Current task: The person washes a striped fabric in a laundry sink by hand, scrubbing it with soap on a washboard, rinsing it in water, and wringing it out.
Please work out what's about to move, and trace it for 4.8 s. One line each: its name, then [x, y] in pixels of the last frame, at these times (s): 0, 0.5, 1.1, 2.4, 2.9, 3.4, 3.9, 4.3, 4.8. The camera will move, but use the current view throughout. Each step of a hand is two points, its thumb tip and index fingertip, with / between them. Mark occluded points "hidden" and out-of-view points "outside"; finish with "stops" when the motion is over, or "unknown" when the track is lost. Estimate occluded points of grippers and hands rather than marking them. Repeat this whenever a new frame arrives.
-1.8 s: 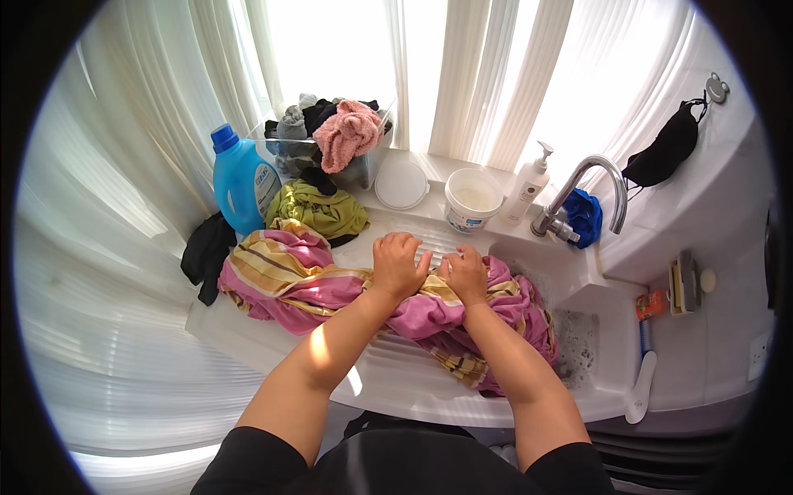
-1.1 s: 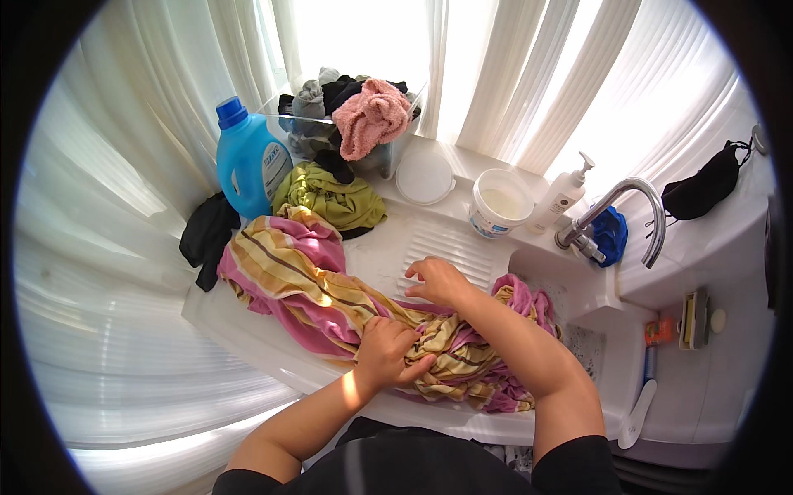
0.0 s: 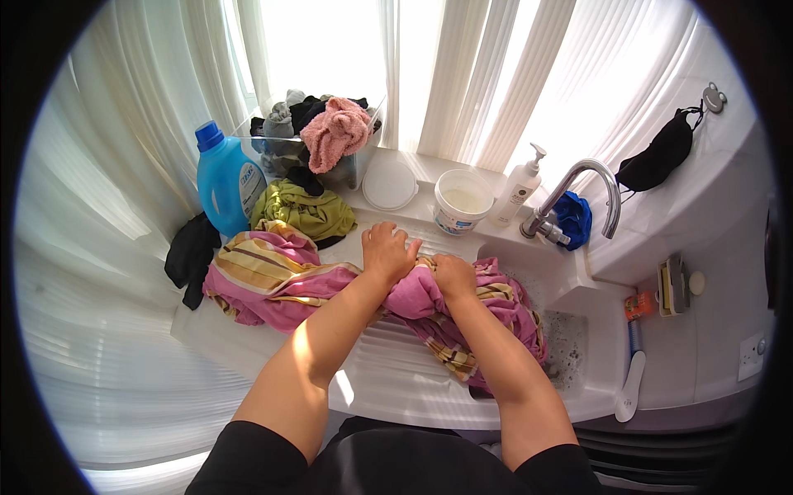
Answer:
pink and yellow striped fabric: [399, 297] [400, 307] [404, 291] [389, 314] [398, 299] [406, 290] [404, 295] [404, 341] [404, 352]
left hand: [420, 241]/[403, 237] [419, 251]/[408, 257] [415, 245]/[399, 247] [426, 315]/[418, 301] [417, 255]/[406, 258] [427, 242]/[412, 247] [411, 245]/[401, 242] [423, 361]/[412, 338] [422, 390]/[409, 356]
right hand: [420, 266]/[434, 259] [419, 283]/[431, 275] [413, 283]/[429, 270] [418, 344]/[433, 312] [416, 280]/[434, 275] [422, 270]/[436, 263] [428, 246]/[446, 243] [414, 371]/[419, 338] [419, 413]/[422, 369]

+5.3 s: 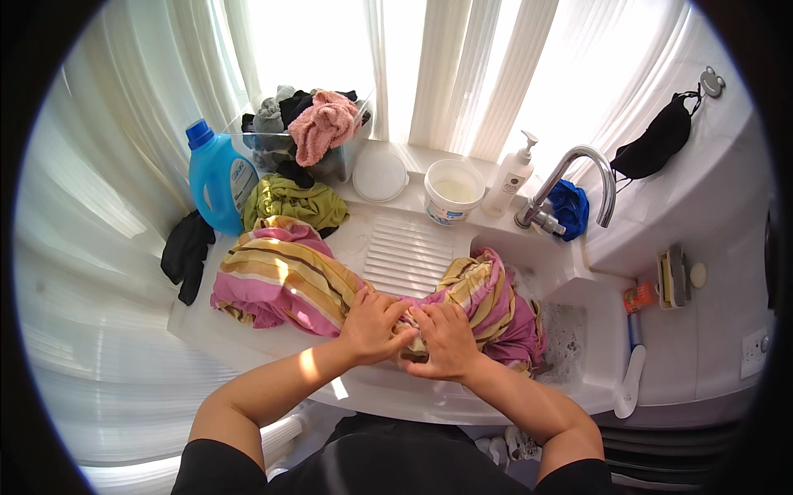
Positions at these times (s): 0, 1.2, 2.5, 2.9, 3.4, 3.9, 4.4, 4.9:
pink and yellow striped fabric: [390, 312] [396, 320] [396, 346] [395, 313] [420, 286] [416, 288] [402, 313] [390, 303]
left hand: [412, 334]/[407, 303] [417, 364]/[408, 329] [415, 376]/[405, 359] [413, 299]/[407, 283] [423, 255]/[413, 259] [416, 321]/[423, 259] [395, 336]/[400, 296] [317, 314]/[319, 271]
right hand: [406, 361]/[412, 312] [408, 370]/[421, 337] [402, 395]/[415, 359] [407, 318]/[420, 296] [421, 278]/[437, 262] [493, 303]/[508, 254] [494, 302]/[513, 299] [401, 369]/[412, 340]

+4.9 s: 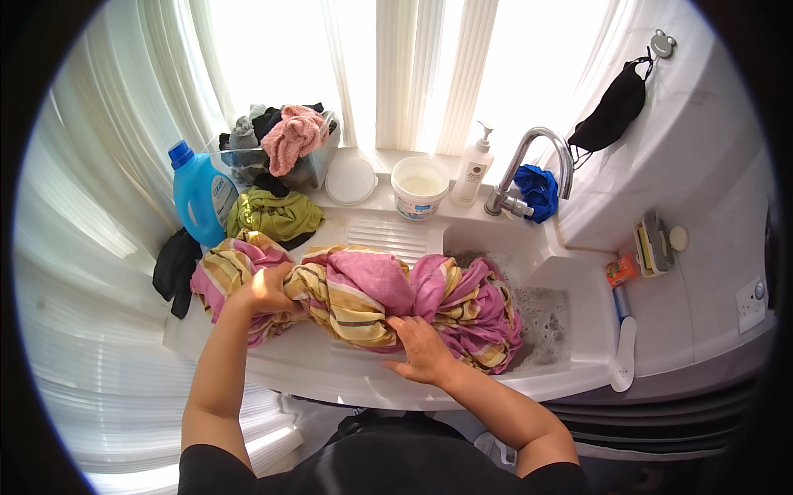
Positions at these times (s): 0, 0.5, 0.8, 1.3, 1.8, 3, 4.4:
pink and yellow striped fabric: [365, 295] [367, 310] [372, 302] [367, 322] [364, 322] [358, 296] [358, 296]
left hand: [300, 313]/[299, 273] [389, 320]/[378, 285] [385, 257]/[367, 264] [391, 321]/[384, 306] [385, 323]/[386, 306] [387, 276]/[397, 279] [473, 352]/[460, 350]
right hand: [383, 357]/[389, 327] [390, 338]/[396, 283] [381, 276]/[398, 270] [388, 327]/[388, 305] [401, 349]/[404, 317] [378, 297]/[372, 287] [497, 270]/[473, 268]

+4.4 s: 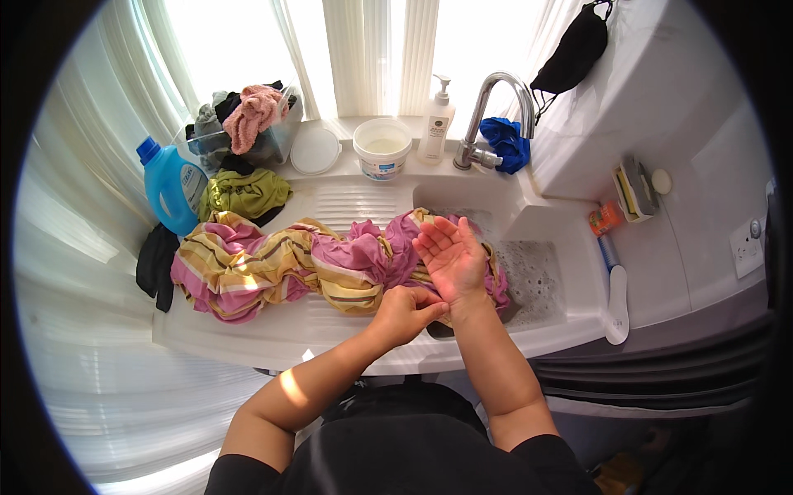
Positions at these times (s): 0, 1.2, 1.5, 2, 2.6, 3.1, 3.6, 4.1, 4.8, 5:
pink and yellow striped fabric: [341, 266] [341, 266] [352, 268] [356, 270] [328, 275] [336, 256] [336, 261] [332, 266] [332, 263] [325, 264]
left hand: [450, 308]/[438, 308] [458, 273]/[449, 271] [472, 301]/[465, 282] [362, 241]/[355, 222] [353, 245]/[333, 216] [341, 196]/[329, 198] [349, 213]/[339, 226] [358, 241]/[345, 238] [352, 239]/[345, 239] [341, 225]/[346, 243]
right hand: [466, 220]/[440, 220] [476, 264]/[474, 261] [521, 282]/[522, 274] [512, 261]/[513, 251] [354, 252]/[369, 234] [368, 211]/[376, 211] [352, 236]/[360, 226] [355, 277]/[364, 243] [362, 262]/[367, 239] [361, 258]/[364, 235]

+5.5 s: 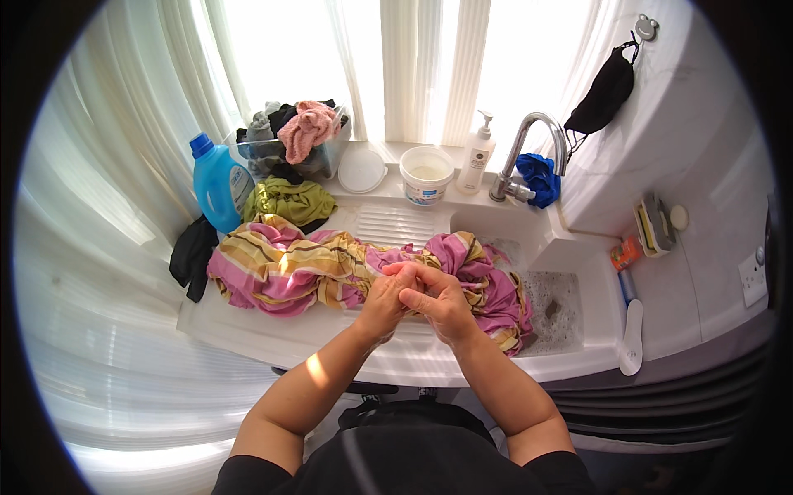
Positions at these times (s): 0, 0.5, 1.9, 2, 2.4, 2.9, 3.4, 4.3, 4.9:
pink and yellow striped fabric: [369, 275] [369, 275] [370, 276] [369, 261] [371, 281] [372, 297] [376, 298] [380, 269] [377, 270]
left hand: [406, 263]/[418, 287] [406, 264]/[414, 286] [373, 248]/[360, 251] [370, 212]/[358, 216] [392, 269]/[385, 268] [405, 309]/[395, 293] [407, 317]/[401, 295] [391, 213]/[385, 221] [394, 217]/[386, 219]
right hand: [401, 295]/[389, 272] [394, 290]/[383, 271] [385, 263]/[396, 258] [386, 219]/[397, 223] [394, 309]/[401, 285] [400, 332]/[404, 298] [401, 344]/[407, 301] [401, 224]/[409, 228] [409, 224]/[414, 224]

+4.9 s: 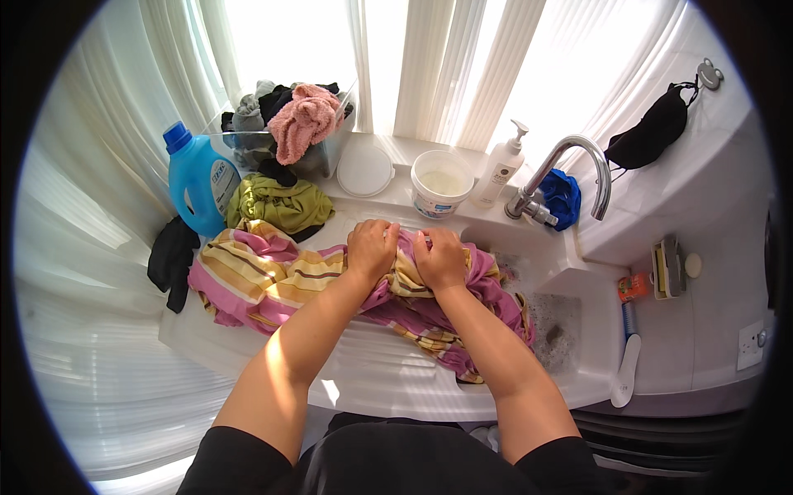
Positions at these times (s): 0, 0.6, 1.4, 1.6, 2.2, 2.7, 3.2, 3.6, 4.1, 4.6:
pink and yellow striped fabric: [378, 291] [378, 288] [368, 290] [370, 297] [373, 295] [371, 309] [385, 305] [361, 310] [364, 311] [366, 329]
left hand: [399, 232]/[390, 231] [364, 300]/[346, 285] [278, 235]/[281, 261] [258, 239]/[267, 253] [362, 228]/[352, 225] [346, 351]/[342, 343] [391, 273]/[388, 192] [338, 301]/[337, 287] [330, 301]/[331, 288] [325, 363]/[330, 353]
right hand: [417, 242]/[421, 240] [460, 257]/[468, 256] [457, 297]/[460, 292] [509, 309]/[509, 303] [438, 237]/[447, 238] [441, 332]/[446, 329] [441, 235]/[452, 222] [442, 254]/[416, 239] [469, 253]/[463, 272] [473, 318]/[486, 308]

